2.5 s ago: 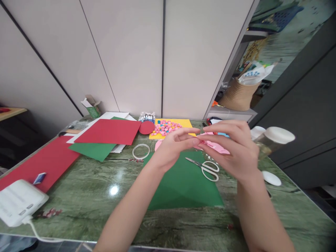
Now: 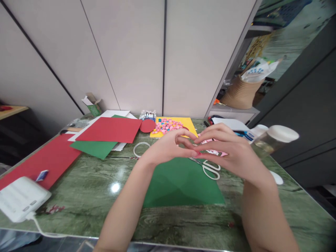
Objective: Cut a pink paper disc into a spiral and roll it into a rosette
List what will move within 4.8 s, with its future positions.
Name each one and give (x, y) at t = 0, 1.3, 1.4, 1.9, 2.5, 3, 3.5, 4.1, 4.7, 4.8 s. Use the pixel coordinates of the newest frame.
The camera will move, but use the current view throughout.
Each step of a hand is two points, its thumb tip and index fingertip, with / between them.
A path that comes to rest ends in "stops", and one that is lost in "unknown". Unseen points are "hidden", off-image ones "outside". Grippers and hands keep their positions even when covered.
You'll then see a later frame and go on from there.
pink paper spiral rosette: (198, 154) (201, 148) (201, 145) (199, 145) (199, 142) (198, 137) (201, 141) (200, 137) (197, 133) (197, 133)
left hand: (199, 156)/(198, 142) (202, 150)/(199, 138) (202, 147)/(200, 136) (200, 145)/(197, 135) (200, 144)/(195, 135) (200, 137)/(191, 129) (205, 143)/(198, 136) (203, 140)/(194, 133) (201, 135)/(190, 127) (201, 135)/(190, 127)
right hand: (199, 156)/(195, 153) (200, 151)/(195, 146) (200, 148)/(196, 144) (200, 146)/(197, 143) (200, 146)/(198, 141) (200, 139)/(200, 136) (203, 142)/(205, 140) (202, 138)/(203, 138) stops

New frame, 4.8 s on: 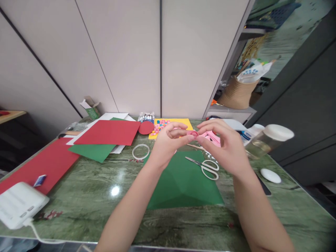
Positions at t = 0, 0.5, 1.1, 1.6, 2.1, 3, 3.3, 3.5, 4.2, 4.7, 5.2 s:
pink paper spiral rosette: (193, 134) (194, 138) (196, 135) (198, 144) (202, 140) (189, 140) (187, 142) (187, 142) (186, 141) (188, 145) (187, 152)
left hand: (197, 137)/(186, 129) (197, 142)/(189, 131) (198, 139)/(188, 131) (197, 146)/(198, 137) (202, 142)/(200, 136) (189, 143)/(179, 133) (186, 143)/(178, 134) (187, 143)/(180, 134) (186, 141)/(180, 135) (185, 147)/(179, 137) (184, 155)/(180, 142)
right hand: (198, 138)/(198, 138) (196, 140)/(199, 141) (197, 136)/(198, 137) (201, 144)/(202, 143) (202, 140)/(203, 139) (193, 143)/(196, 138) (193, 144)/(193, 142) (193, 144)/(193, 142) (193, 145)/(193, 145) (194, 144)/(194, 143) (192, 149)/(194, 144)

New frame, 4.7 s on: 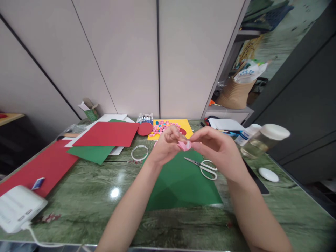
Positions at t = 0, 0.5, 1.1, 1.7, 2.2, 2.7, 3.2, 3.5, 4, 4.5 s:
pink paper spiral rosette: (185, 146) (184, 153) (184, 155) (186, 154) (188, 159) stops
left hand: (182, 147)/(176, 137) (181, 155)/(177, 143) (183, 157)/(177, 144) (185, 158)/(178, 144) (186, 162)/(180, 148) stops
right hand: (191, 144)/(191, 143) (189, 149)/(190, 144) (189, 149)/(190, 144) (193, 148)/(193, 144) (194, 152)/(197, 148) (194, 152)/(195, 150) (195, 150)/(195, 150) stops

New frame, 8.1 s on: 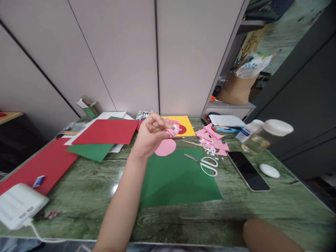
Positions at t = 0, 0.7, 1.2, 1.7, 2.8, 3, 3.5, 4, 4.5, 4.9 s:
pink paper spiral rosette: (173, 130) (173, 132) (174, 131) (179, 141) (184, 144) (184, 144) (185, 143) stops
left hand: (170, 135)/(161, 126) (171, 136)/(162, 127) (171, 136)/(160, 128) (178, 143)/(166, 134) (183, 148)/(170, 137) (184, 147)/(171, 137) (186, 146)/(172, 138) (186, 144)/(173, 135) (185, 143)/(174, 136) (186, 142)/(175, 136)

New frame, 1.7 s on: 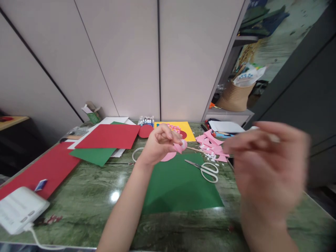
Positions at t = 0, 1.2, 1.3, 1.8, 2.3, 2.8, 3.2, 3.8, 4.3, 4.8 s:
left hand: (179, 149)/(167, 140) (184, 153)/(171, 142) (185, 153)/(172, 142) (186, 151)/(173, 143) (186, 149)/(174, 141) (186, 148)/(175, 141) (186, 148)/(176, 142) (187, 147)/(175, 140) (187, 145)/(177, 140) (187, 148)/(176, 140)
right hand: (242, 171)/(241, 147) (190, 152)/(189, 140) (190, 152)/(190, 140) (190, 149)/(190, 143) (194, 152)/(191, 149) (191, 152)/(191, 149) (190, 149)/(191, 146) (192, 149)/(190, 148) (193, 148)/(190, 149) (193, 150)/(190, 152)

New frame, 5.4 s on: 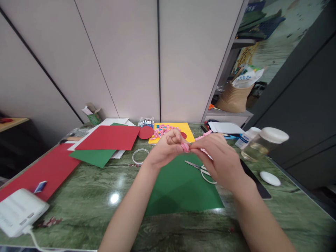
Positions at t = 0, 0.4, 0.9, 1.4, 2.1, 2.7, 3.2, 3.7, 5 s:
right hand: (195, 150)/(192, 153) (189, 152)/(191, 148) (187, 149)/(190, 147) (189, 148)/(192, 146) (194, 148)/(193, 146) (193, 148)/(192, 145) (193, 148)/(192, 147) (193, 149)/(191, 147) (194, 150)/(191, 151)

